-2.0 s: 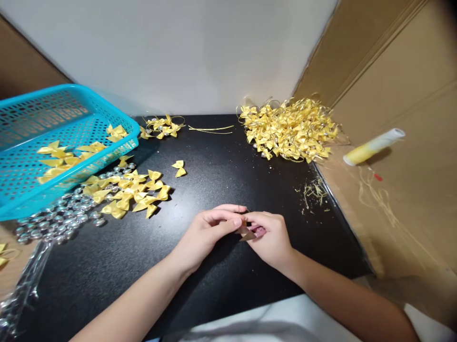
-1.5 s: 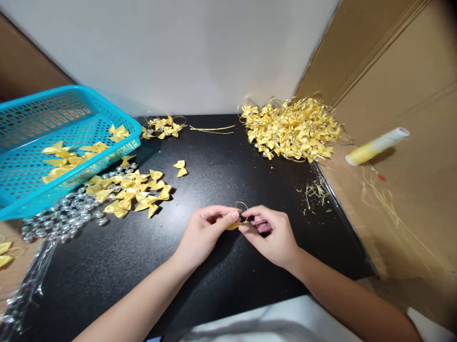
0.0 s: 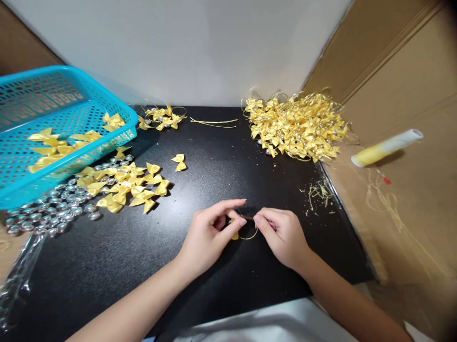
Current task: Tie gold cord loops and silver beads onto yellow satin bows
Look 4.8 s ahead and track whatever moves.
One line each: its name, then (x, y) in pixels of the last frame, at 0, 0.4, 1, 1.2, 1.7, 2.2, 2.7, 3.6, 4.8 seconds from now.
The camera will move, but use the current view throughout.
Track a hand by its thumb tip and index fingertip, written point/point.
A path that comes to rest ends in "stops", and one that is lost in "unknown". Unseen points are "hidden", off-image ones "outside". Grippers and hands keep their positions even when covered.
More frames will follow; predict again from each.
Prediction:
pink thread snips: (253, 219) (253, 217) (266, 211) (287, 190) (360, 200) (364, 207) stops
yellow satin bow with gold cord loop: (235, 229) (235, 230) (239, 227) (239, 227) (238, 229) (233, 235) (235, 226) (231, 225) (236, 215)
left hand: (244, 221)/(247, 205) (244, 220)/(246, 206) (242, 218)/(239, 206) (241, 218)/(237, 206) (242, 220)/(238, 208) (245, 225)/(240, 207) (239, 222)/(238, 212) (237, 216)/(231, 208) (235, 215)/(236, 197)
right hand: (255, 216)/(262, 236) (255, 214)/(264, 235) (261, 212)/(262, 211) (279, 194)/(281, 192) (355, 199)/(357, 197) (241, 219)/(236, 219) (242, 210)/(243, 214) stops

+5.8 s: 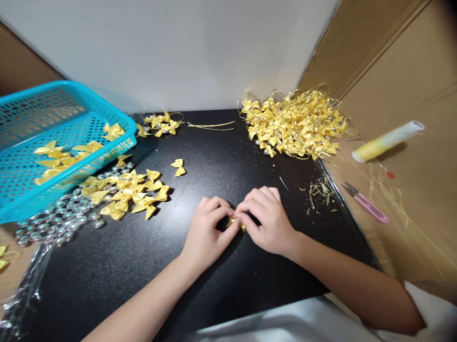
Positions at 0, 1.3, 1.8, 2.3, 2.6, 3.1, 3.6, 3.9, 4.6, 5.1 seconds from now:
left hand: (237, 218)/(236, 222) (236, 215)/(239, 217) (237, 215)/(240, 218) (235, 214)/(237, 218) (236, 215)/(237, 226) (238, 217)/(242, 215) (235, 215)/(240, 218) (239, 218)/(241, 224) (232, 215)/(236, 221) (237, 218)/(241, 217)
right hand: (240, 210)/(239, 216) (245, 205)/(243, 209) (239, 212)/(239, 219) (246, 207)/(240, 199) (242, 205)/(240, 211) (244, 209)/(238, 215) (245, 204)/(242, 209) (242, 212)/(240, 220) (238, 216)/(237, 222) (241, 215)/(239, 225)

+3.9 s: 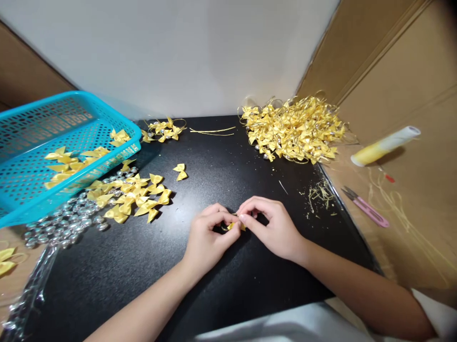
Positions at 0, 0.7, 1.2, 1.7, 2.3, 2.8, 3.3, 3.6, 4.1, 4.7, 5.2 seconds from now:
left hand: (239, 222)/(241, 228) (232, 218)/(235, 225) (236, 222)/(240, 221) (232, 217)/(239, 215) (239, 224)/(241, 229) (235, 219)/(239, 216) (235, 221)/(241, 217) (235, 222)/(239, 221) (235, 221)/(236, 226) (235, 221)/(236, 224) (232, 219)/(234, 222)

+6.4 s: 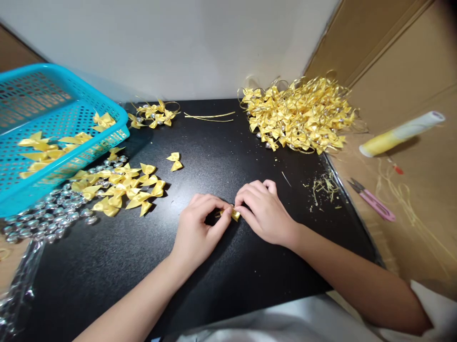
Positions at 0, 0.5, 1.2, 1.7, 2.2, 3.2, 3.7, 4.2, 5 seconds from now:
yellow satin bow with gold cord loop: (233, 215) (233, 215) (233, 212) (233, 212) (233, 209) (238, 209) (240, 211) stops
left hand: (230, 209)/(231, 215) (229, 208)/(230, 215) (229, 207)/(231, 214) (229, 206)/(229, 214) (229, 207)/(231, 211) (230, 210)/(231, 213) (231, 210)/(229, 205) (233, 211)/(229, 206) (234, 214)/(232, 212)
right hand: (238, 204)/(239, 211) (237, 202)/(237, 208) (237, 206)/(235, 209) (237, 205)/(237, 210) (236, 203)/(236, 209) (238, 206)/(238, 211) (238, 206)/(240, 213) (238, 204)/(237, 211) (246, 209)/(247, 213)

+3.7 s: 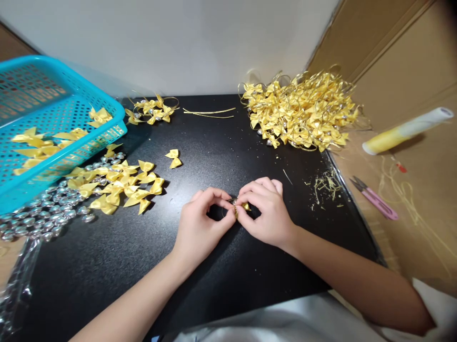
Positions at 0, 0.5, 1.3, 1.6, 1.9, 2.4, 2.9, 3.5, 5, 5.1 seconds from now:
left hand: (231, 208)/(229, 203) (233, 209)/(229, 204) (234, 212)/(232, 211) (234, 212)/(234, 211) (236, 212)/(237, 212) (235, 211)/(234, 213) (235, 208)/(237, 208) (236, 211)/(239, 209) (235, 209)/(229, 206) (234, 209)/(226, 210)
right hand: (239, 204)/(240, 211) (238, 202)/(237, 209) (246, 207)/(247, 212) (245, 207)/(246, 209) (247, 209)/(247, 209) (247, 203)/(249, 210) (244, 200)/(242, 209) stops

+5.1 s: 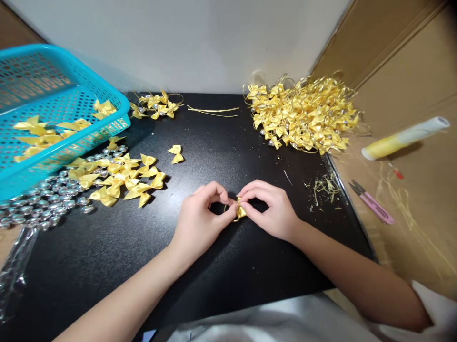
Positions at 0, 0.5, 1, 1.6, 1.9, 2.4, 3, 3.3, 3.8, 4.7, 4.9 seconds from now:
left hand: (234, 207)/(226, 207) (233, 204)/(220, 208) (234, 205)/(224, 209) (235, 207)/(225, 211) (235, 206)/(229, 208) (233, 208)/(234, 210) (238, 211)/(240, 214) (237, 210)/(239, 214) (237, 209)/(240, 213) (240, 205)/(234, 208) (238, 203)/(233, 208)
right hand: (244, 202)/(242, 208) (244, 201)/(239, 203) (239, 203)/(234, 204) (240, 201)/(239, 205) (241, 201)/(242, 206) (244, 202)/(243, 208) (244, 207)/(243, 212) (246, 212)/(249, 211) (245, 207)/(247, 213) (246, 201)/(248, 210) (246, 201)/(248, 209)

